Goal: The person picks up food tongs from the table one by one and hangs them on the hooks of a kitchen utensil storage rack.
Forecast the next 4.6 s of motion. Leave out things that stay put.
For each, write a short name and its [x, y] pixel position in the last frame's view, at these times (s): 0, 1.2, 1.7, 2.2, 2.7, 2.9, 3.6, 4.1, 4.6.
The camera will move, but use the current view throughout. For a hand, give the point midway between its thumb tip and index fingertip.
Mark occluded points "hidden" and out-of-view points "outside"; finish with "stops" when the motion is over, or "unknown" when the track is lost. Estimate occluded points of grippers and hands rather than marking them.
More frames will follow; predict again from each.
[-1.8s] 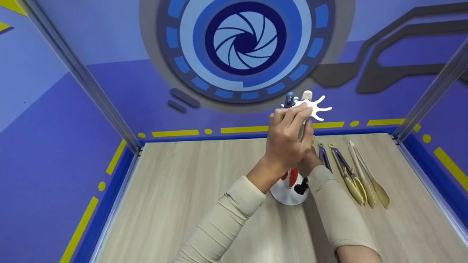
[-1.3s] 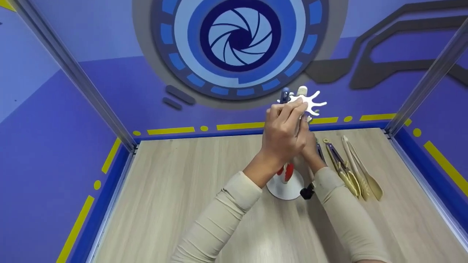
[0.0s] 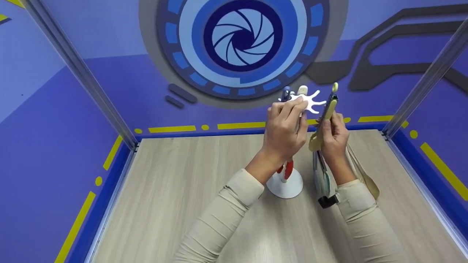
yellow-tipped metal tongs: [326, 118] [324, 119] [324, 119] [323, 119] [320, 120] [320, 120] [314, 122] [310, 124] [307, 124]
right hand: [326, 117] [324, 126] [325, 124] [322, 123] [319, 123] [319, 123] [313, 128] [310, 129] [309, 130]

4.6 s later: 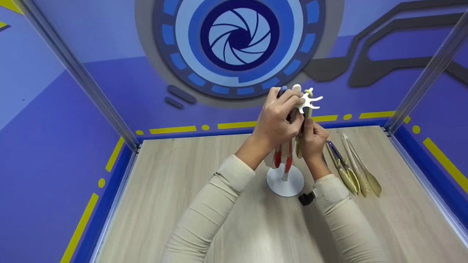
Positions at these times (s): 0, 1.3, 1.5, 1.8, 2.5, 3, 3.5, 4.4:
yellow-tipped metal tongs: [305, 121] [305, 121] [305, 119] [305, 120] [303, 122] [301, 137] stops
right hand: [307, 128] [302, 126] [301, 125] [300, 125] [297, 129] [324, 124] [322, 143] [322, 163]

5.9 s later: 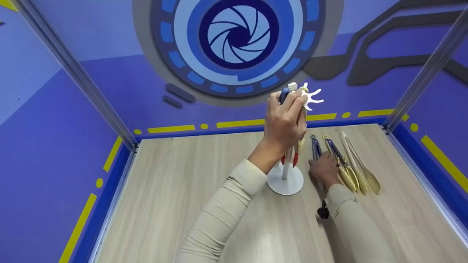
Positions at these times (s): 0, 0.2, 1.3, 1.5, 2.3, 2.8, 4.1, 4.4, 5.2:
teal-tipped metal tongs: [317, 156] [317, 155] [321, 152] [323, 152] [329, 136] [324, 127] [304, 111] [309, 110] [304, 112]
right hand: [321, 160] [321, 160] [323, 161] [324, 159] [331, 143] [330, 139] [328, 133] [328, 129] [325, 129]

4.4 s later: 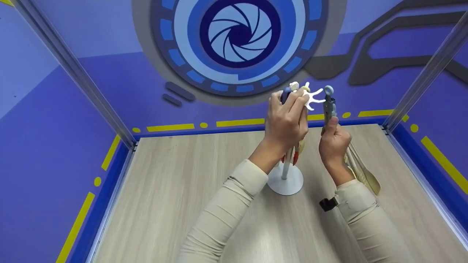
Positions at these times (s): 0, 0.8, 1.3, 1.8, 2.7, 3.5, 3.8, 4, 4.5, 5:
teal-tipped metal tongs: [329, 118] [324, 118] [325, 117] [322, 118] [315, 121] [313, 121] stops
left hand: [310, 103] [309, 103] [309, 103] [311, 102] [315, 111] [310, 111] stops
right hand: [330, 130] [327, 129] [327, 129] [323, 131] [314, 134] [314, 134] [313, 134] [314, 133] [308, 125] [306, 124]

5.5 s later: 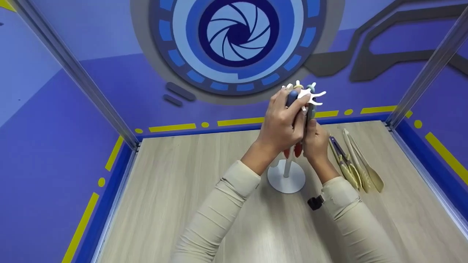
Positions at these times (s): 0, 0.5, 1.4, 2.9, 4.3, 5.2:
teal-tipped metal tongs: [310, 118] [300, 124] stops
yellow-tipped metal tongs: [344, 162] [344, 162] [344, 162] [328, 152] [331, 152] [333, 151]
right hand: [308, 130] [315, 135] [339, 151] [344, 160] stops

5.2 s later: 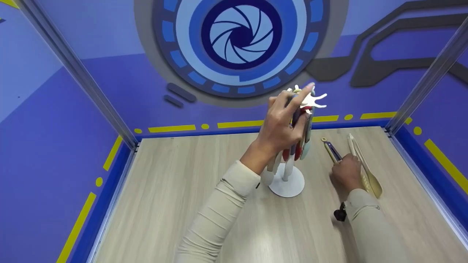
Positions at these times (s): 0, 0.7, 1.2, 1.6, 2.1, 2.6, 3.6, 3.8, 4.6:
yellow-tipped metal tongs: [336, 156] [337, 157] [336, 157] [337, 156] [336, 157] [337, 158] [335, 148] [336, 140] [335, 130]
right hand: [343, 165] [343, 165] [342, 166] [342, 165] [342, 164] [343, 164] [337, 157] [336, 148] [334, 135]

